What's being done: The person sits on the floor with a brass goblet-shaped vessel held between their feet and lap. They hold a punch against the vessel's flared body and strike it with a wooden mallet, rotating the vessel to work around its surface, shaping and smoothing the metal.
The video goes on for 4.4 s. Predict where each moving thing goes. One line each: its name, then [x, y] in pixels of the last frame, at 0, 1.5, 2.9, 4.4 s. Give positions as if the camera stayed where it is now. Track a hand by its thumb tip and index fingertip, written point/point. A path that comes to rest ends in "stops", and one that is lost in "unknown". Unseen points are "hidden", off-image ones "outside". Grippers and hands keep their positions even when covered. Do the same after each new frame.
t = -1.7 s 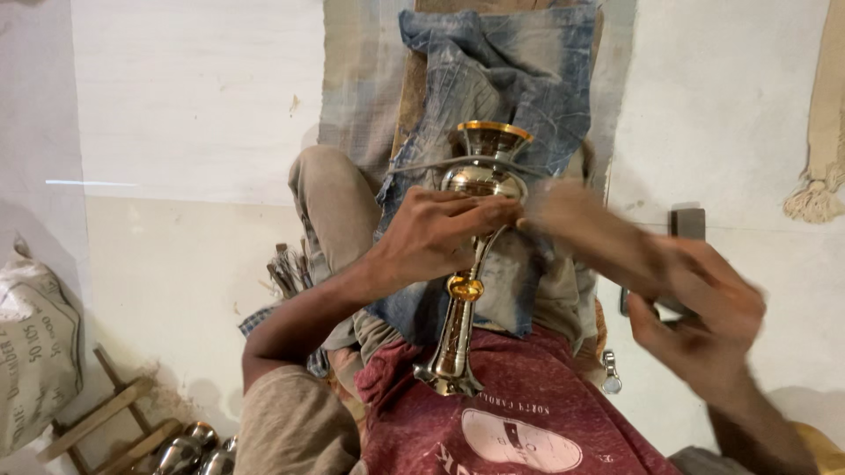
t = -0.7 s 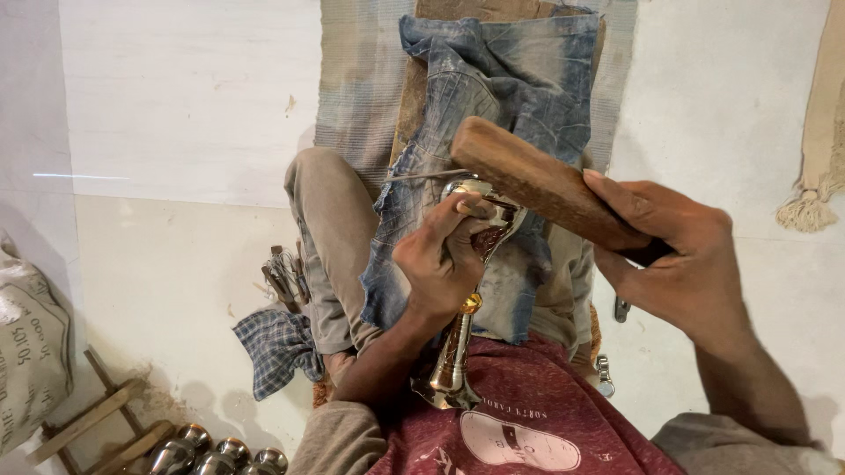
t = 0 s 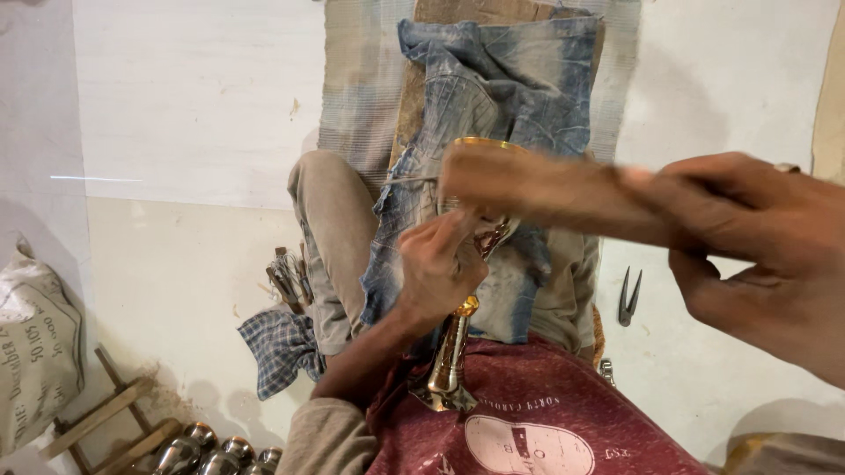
wooden mallet: [581, 195] [609, 298] [551, 222] [632, 193]
thin metal punch: hidden [536, 241] hidden [502, 193]
left hand: [469, 242]/[480, 202] [502, 216]/[553, 232] [449, 216]/[446, 202] [467, 229]/[500, 169]
right hand: [683, 250]/[623, 174] [589, 312]/[642, 296] [633, 251]/[585, 198] [687, 254]/[664, 172]

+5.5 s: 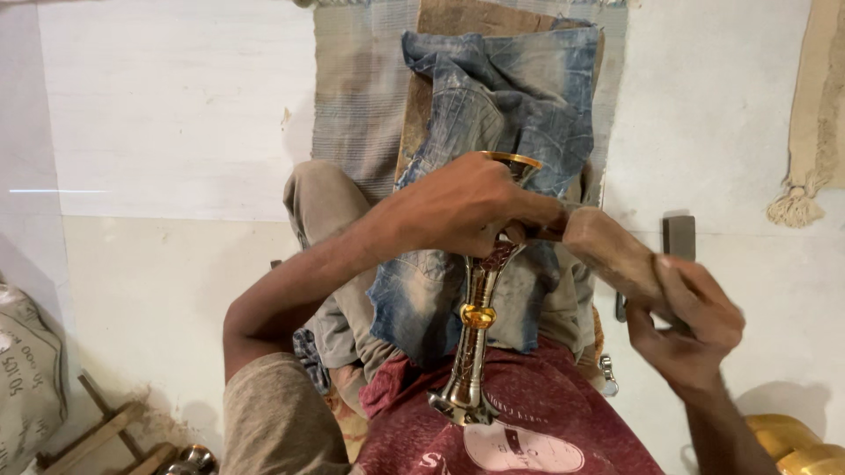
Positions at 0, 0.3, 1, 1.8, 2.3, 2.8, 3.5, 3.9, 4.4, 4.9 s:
wooden mallet: [626, 261] [681, 204] [604, 184] [545, 136] [566, 126] [668, 173] [558, 155] [532, 189] [519, 127] [544, 156]
thin metal punch: [541, 231] [536, 213] [493, 216] [460, 200] [486, 192] [516, 198] [470, 199] [462, 199] [451, 198] [478, 198]
left hand: [514, 230]/[564, 219] [497, 227]/[539, 203] [478, 234]/[488, 198] [468, 210]/[452, 186] [471, 207]/[480, 178] [490, 206]/[525, 181] [459, 214]/[460, 192] [457, 217]/[455, 202] [449, 217]/[447, 184] [465, 204]/[479, 176]
right hand: [636, 294]/[654, 263] [669, 271]/[695, 208] [709, 227]/[631, 152] [621, 183]/[558, 115] [661, 194]/[572, 110] [675, 251]/[683, 166] [667, 185]/[579, 128] [666, 201]/[538, 149] [642, 166]/[531, 98] [652, 179]/[552, 121]

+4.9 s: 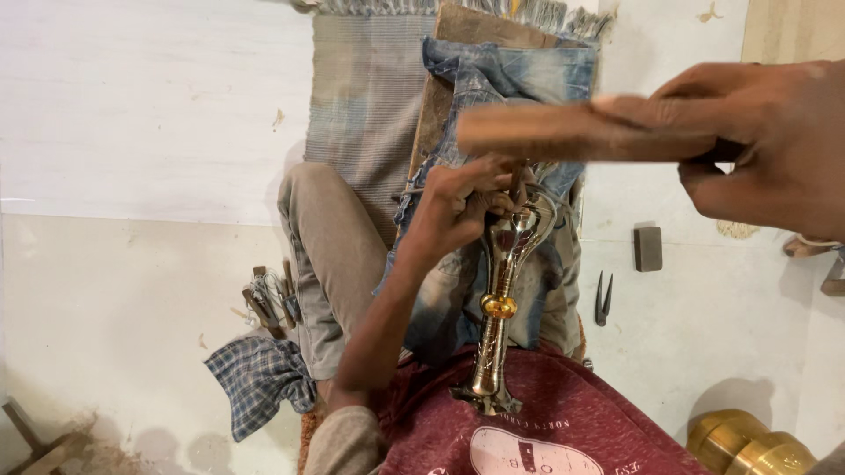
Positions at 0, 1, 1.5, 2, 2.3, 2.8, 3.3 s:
wooden mallet: [594, 135] [660, 115] [612, 228] [691, 208] [744, 182] [664, 252] [630, 218]
thin metal punch: [515, 182] [486, 177] [592, 195] [610, 195] [620, 195] [628, 196] [595, 177]
brass goblet-shaped vessel: [502, 277] [502, 277] [513, 279] [526, 283] [533, 282] [548, 278] [548, 278]
left hand: [498, 190]/[520, 159] [503, 193]/[494, 164] [563, 232]/[594, 175] [572, 237]/[613, 178] [563, 227]/[617, 180] [588, 204]/[636, 188] [561, 226]/[601, 150]
right hand: [693, 155]/[608, 100] [627, 161]/[628, 85] [588, 276]/[612, 223] [751, 258]/[747, 186] [733, 244]/[750, 187] [667, 310]/[690, 252] [644, 271]/[654, 213]

